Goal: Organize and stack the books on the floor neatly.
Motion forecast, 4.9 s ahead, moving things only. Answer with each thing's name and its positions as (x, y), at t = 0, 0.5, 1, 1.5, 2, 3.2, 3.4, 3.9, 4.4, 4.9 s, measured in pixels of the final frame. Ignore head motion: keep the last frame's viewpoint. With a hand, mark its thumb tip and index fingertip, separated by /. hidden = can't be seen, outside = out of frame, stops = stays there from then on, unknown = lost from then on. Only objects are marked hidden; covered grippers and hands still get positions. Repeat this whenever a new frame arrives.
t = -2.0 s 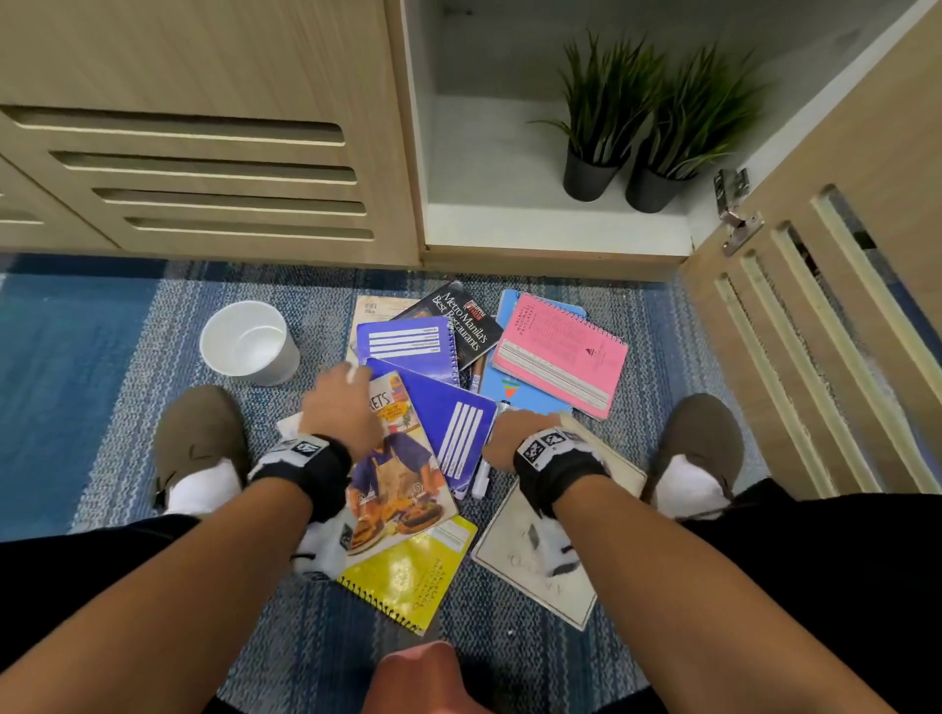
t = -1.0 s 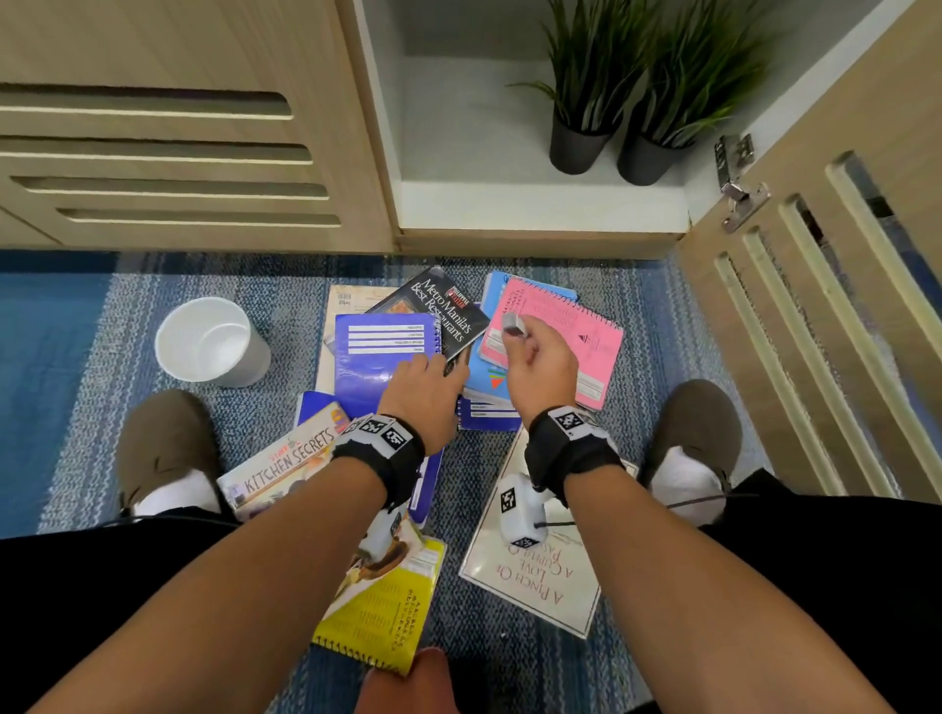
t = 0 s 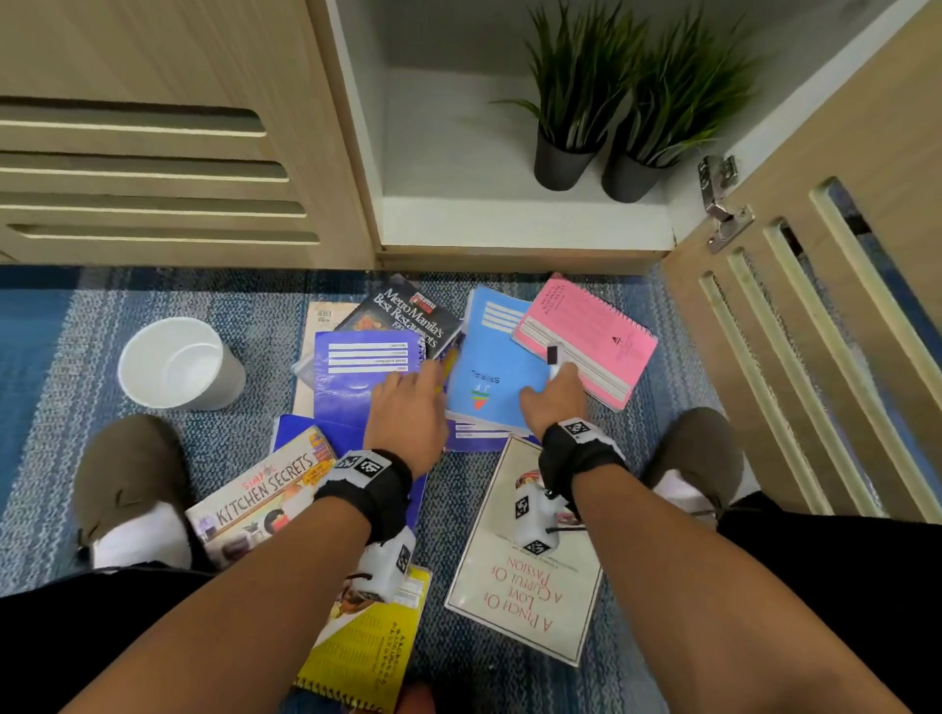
white plastic cup: (181, 365) (181, 365) (181, 365) (181, 365) (181, 365) (181, 365) (181, 365) (178, 366) (334, 321) (464, 353)
white marker: (553, 361) (543, 371) (543, 398) (580, 414) (566, 371) (518, 391) (465, 410) (442, 400) (508, 310) (498, 321)
gold marker with black cap: (446, 368) (409, 352) (394, 352) (383, 365) (418, 392) (505, 388) (451, 406) (427, 403) (492, 311) (496, 288)
black-capped pen: hidden hidden hidden (416, 362) (416, 362) (444, 405) (422, 427) (402, 391) (487, 294) (481, 305)
purple-blue spiral notebook: (361, 386) (361, 386) (372, 388) (412, 420) (447, 463) (451, 479) stops
light blue spiral notebook: (496, 362) (490, 353) (490, 369) (512, 408) stops
left hand: (436, 398)/(436, 385) (384, 385)/(396, 370) (374, 382)/(380, 366) (416, 419)/(367, 400) (409, 431)/(389, 425) (413, 394)/(428, 385) (410, 411)/(423, 400) (210, 429)/(200, 403) (325, 367)/(319, 360) (460, 416)/(460, 416)
right hand: (527, 390)/(551, 380) (510, 407)/(545, 392) (494, 414)/(512, 404) (538, 438)/(535, 421) (549, 378)/(566, 385) (486, 374)/(478, 379) (432, 405)/(420, 410) (416, 410)/(409, 400) (475, 313)/(473, 298) (481, 324)/(503, 300)

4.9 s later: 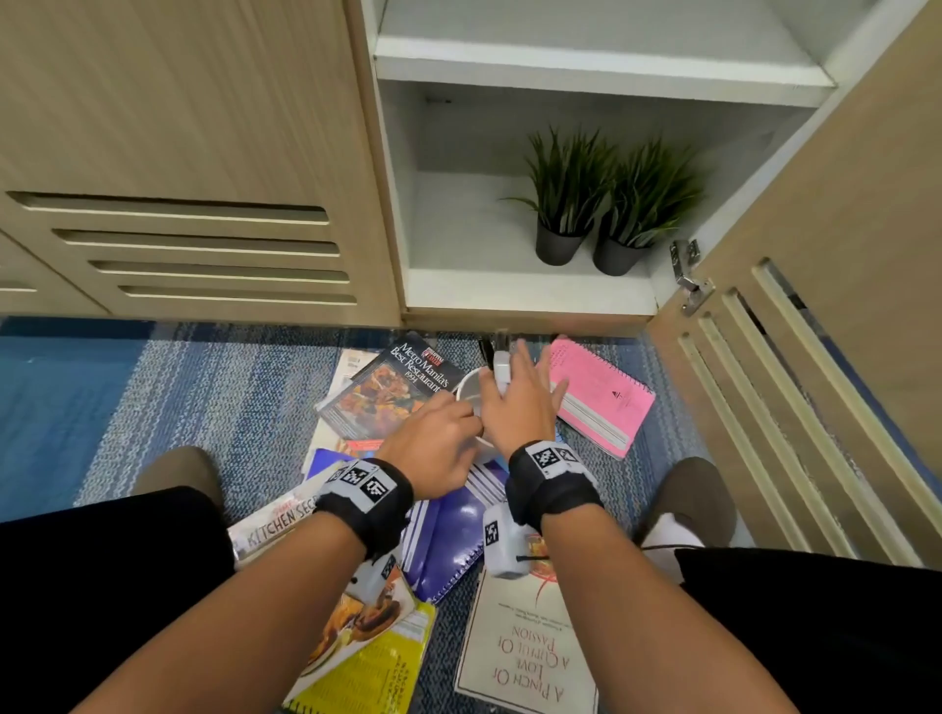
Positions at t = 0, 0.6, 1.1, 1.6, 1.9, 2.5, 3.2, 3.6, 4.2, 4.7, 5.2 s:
white plastic cup: (473, 395) (459, 293) (461, 225) (475, 230) stops
white marker: (502, 368) (504, 274) (501, 213) (502, 204) stops
gold marker with black cap: (500, 342) (485, 286) (484, 217) (489, 204) stops
black-capped pen: (487, 353) (471, 244) (463, 188) (466, 178) stops
dark blue spiral notebook: (412, 523) (412, 523) (412, 523) (412, 523) (399, 516) (389, 490) (411, 418) (376, 434) (343, 444) (385, 475) (342, 452)
purple-blue spiral notebook: (461, 527) (461, 527) (461, 527) (461, 527) (461, 527) (461, 527) (461, 527) (453, 519) (506, 418) (431, 423) (404, 456)
left hand: (468, 449)/(468, 449) (455, 337)/(445, 337) (461, 262)/(465, 252) (430, 293)/(448, 272) (364, 458)/(366, 452) (356, 499)/(360, 486) (385, 422)/(389, 413) (352, 467)/(346, 435) (314, 469)/(308, 447) (363, 437)/(385, 441) (375, 486)/(362, 470)
right hand: (488, 371)/(507, 352) (488, 320)/(478, 316) (477, 270)/(476, 248) (482, 318)/(473, 297) (435, 473)/(435, 470) (435, 478)/(447, 478) (469, 439)/(477, 441) (491, 492)/(503, 483) (534, 441)/(541, 428) (454, 460)/(450, 468) (530, 455)/(550, 440)

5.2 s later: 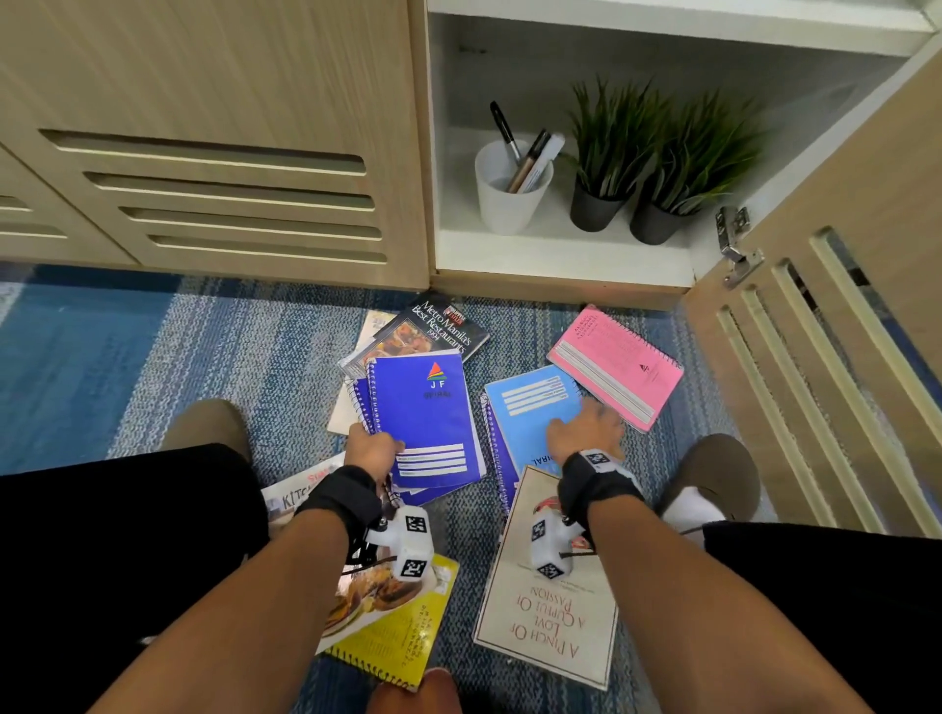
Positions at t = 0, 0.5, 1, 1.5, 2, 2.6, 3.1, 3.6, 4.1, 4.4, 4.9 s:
dark blue spiral notebook: (368, 412) (371, 409) (361, 406) (366, 405) (362, 403) (358, 414) (381, 387) hidden hidden hidden hidden
purple-blue spiral notebook: (425, 420) (436, 434) (427, 438) (413, 377) (433, 368) hidden hidden hidden hidden hidden hidden
light blue spiral notebook: (536, 417) (523, 388) (482, 366) (443, 450) (425, 441) (399, 432) (435, 366) (518, 324) (548, 356) (549, 360) (555, 373)
blue spiral notebook: (500, 456) (500, 456) (500, 456) (500, 456) (521, 445) (468, 403) (439, 447) (491, 396) (521, 424) (519, 426) (528, 444)
yellow spiral notebook: (400, 630) (400, 630) (400, 630) (400, 630) (400, 630) (400, 630) (400, 630) (400, 630) (403, 641) (404, 640) (432, 486)
Kitchen Secrets cookbook: (353, 559) (353, 559) (353, 559) (353, 559) (353, 559) (353, 559) (353, 559) (353, 559) (353, 559) (353, 559) (346, 477)
left hand: (401, 447)/(387, 430) (405, 444)/(386, 433) (375, 432)/(376, 440) (430, 448)/(397, 434) (396, 440)/(378, 436) (387, 416)/(360, 437) (422, 437)/(416, 404) (412, 434)/(419, 446) (430, 597)/(455, 568) (437, 592)/(456, 569) (420, 455)/(422, 445)
right hand: (556, 423)/(576, 410) (560, 390)/(555, 368) (510, 304)/(487, 299) (467, 407)/(464, 367) (543, 439)/(545, 446) (489, 389)/(486, 384) (453, 446)/(456, 445) (509, 400)/(506, 394) (533, 418)/(530, 413) (530, 422)/(531, 418) (536, 443)/(542, 436)

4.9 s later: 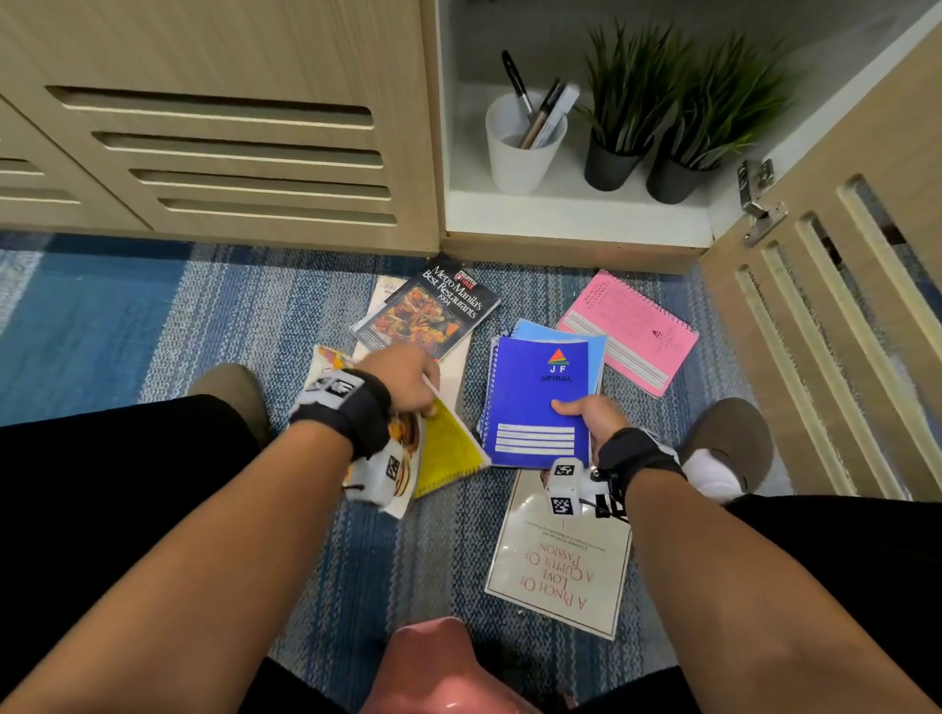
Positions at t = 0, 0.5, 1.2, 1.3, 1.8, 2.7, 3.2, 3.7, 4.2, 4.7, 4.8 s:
dark blue spiral notebook: hidden hidden hidden hidden hidden (478, 387) (468, 407) (465, 412) (462, 405) stops
light blue spiral notebook: (567, 336) (586, 364) (584, 365) (583, 369) (565, 349) (517, 329) (519, 346) (520, 361) (519, 359) (484, 361) (481, 362)
blue spiral notebook: (539, 402) (537, 408) (541, 423) (537, 429) (542, 372) hidden hidden hidden hidden hidden hidden
yellow spiral notebook: (445, 446) (513, 317) (516, 372) (500, 372) (505, 466) (541, 402) (514, 425) (513, 436) (516, 433) (488, 493) (491, 500)
pink spiral notebook: (630, 331) (630, 331) (630, 331) (630, 331) (630, 331) (630, 331) (629, 325) (608, 327) (615, 281) (520, 413) (520, 416)
Kitchen Secrets cookbook: (361, 434) (356, 410) stops
left hand: (432, 416)/(434, 406) (472, 328)/(498, 328) (450, 378)/(473, 375) (437, 345)/(454, 348) (471, 397)/(493, 395) (496, 395)/(459, 367) (485, 441)/(466, 425) (463, 460)/(450, 432) (473, 457)/(461, 437) (493, 416)/(482, 437) (501, 440)/(470, 434)
right hand: (547, 406)/(553, 400) (549, 410)/(553, 409) (577, 374)/(548, 385) (590, 373)/(548, 382) (528, 433)/(529, 405) (543, 421)/(543, 405) (603, 365)/(607, 381) (617, 364)/(624, 375) (608, 321)/(618, 316) (524, 518)/(498, 484) (522, 506)/(503, 477)

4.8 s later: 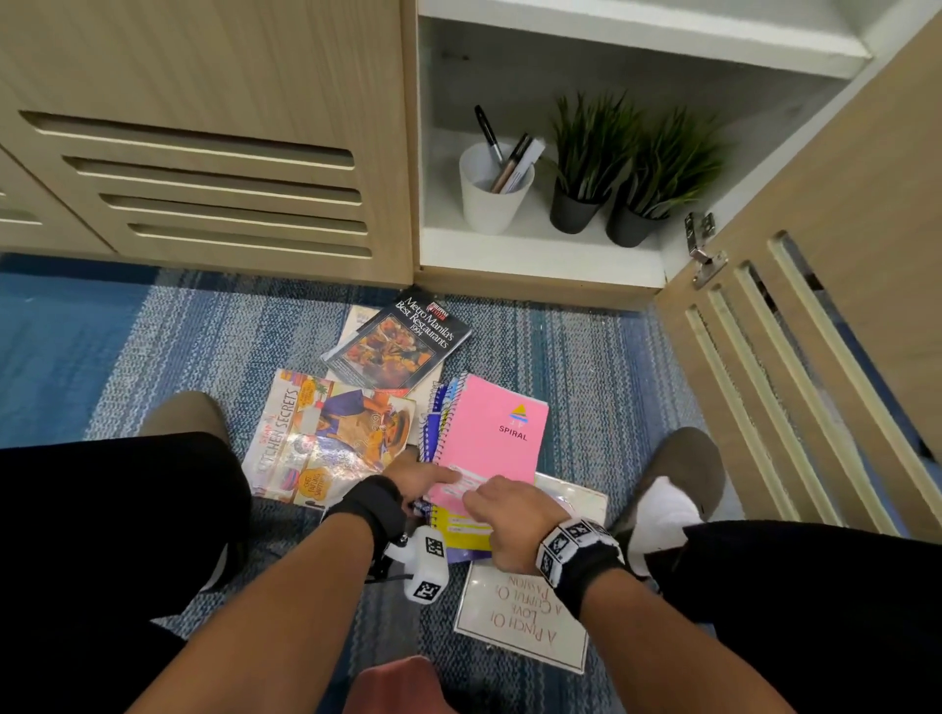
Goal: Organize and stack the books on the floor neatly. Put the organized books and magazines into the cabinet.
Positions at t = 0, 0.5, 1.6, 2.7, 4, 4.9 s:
dark blue spiral notebook: (433, 427) (477, 322) hidden hidden hidden hidden
light blue spiral notebook: (452, 392) (530, 320) hidden hidden hidden hidden
yellow spiral notebook: (461, 530) (489, 486) hidden hidden hidden hidden
pink spiral notebook: (490, 445) (525, 406) (517, 349) (529, 347) outside outside
left hand: (471, 469)/(440, 464) (473, 430)/(487, 375) (495, 358)/(480, 304) (501, 374)/(486, 302) outside outside
right hand: (491, 536)/(473, 507) (556, 419)/(550, 403) (535, 357)/(551, 330) (536, 381)/(540, 348) (744, 11)/outside outside

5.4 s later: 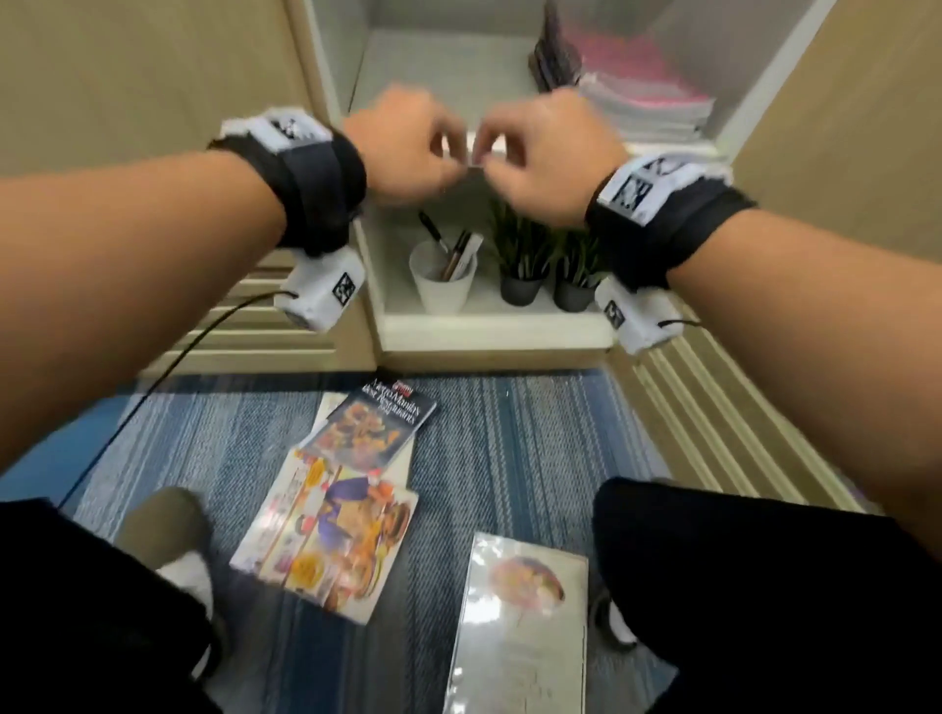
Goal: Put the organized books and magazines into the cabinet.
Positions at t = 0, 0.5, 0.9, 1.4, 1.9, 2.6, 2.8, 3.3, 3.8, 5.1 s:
Kitchen Secrets cookbook: (327, 534) (338, 531) (334, 529) (353, 545) (360, 531) (453, 525) (464, 552) (482, 546) (478, 547) (473, 545)
cream 'A Pinch of Love' cookbook: (521, 630) (521, 642) (508, 674) (505, 567) (525, 483) (529, 585) (486, 569) (409, 539) stops
Metro Manila's Best Restaurants book: (368, 425) (368, 425) (368, 425) (368, 425) (368, 425) (368, 425) (368, 425) (365, 427) (365, 463) (237, 471)
left hand: (456, 160)/(464, 163) (334, 534)/(290, 509) (327, 543)/(265, 529) (328, 557)/(303, 562) (318, 537)/(317, 507) (394, 495)/(414, 459) (416, 538)/(420, 509) (363, 490)/(334, 471) (369, 499)/(357, 481) (346, 475)/(298, 457)
right hand: (497, 147)/(484, 156) (511, 563)/(518, 520) (515, 603)/(535, 569) (519, 515)/(508, 500) (566, 461)/(574, 453) (563, 474)/(542, 514) (521, 508)/(518, 520) (542, 544)/(553, 534) (526, 523)/(543, 497) (511, 558)/(541, 495)

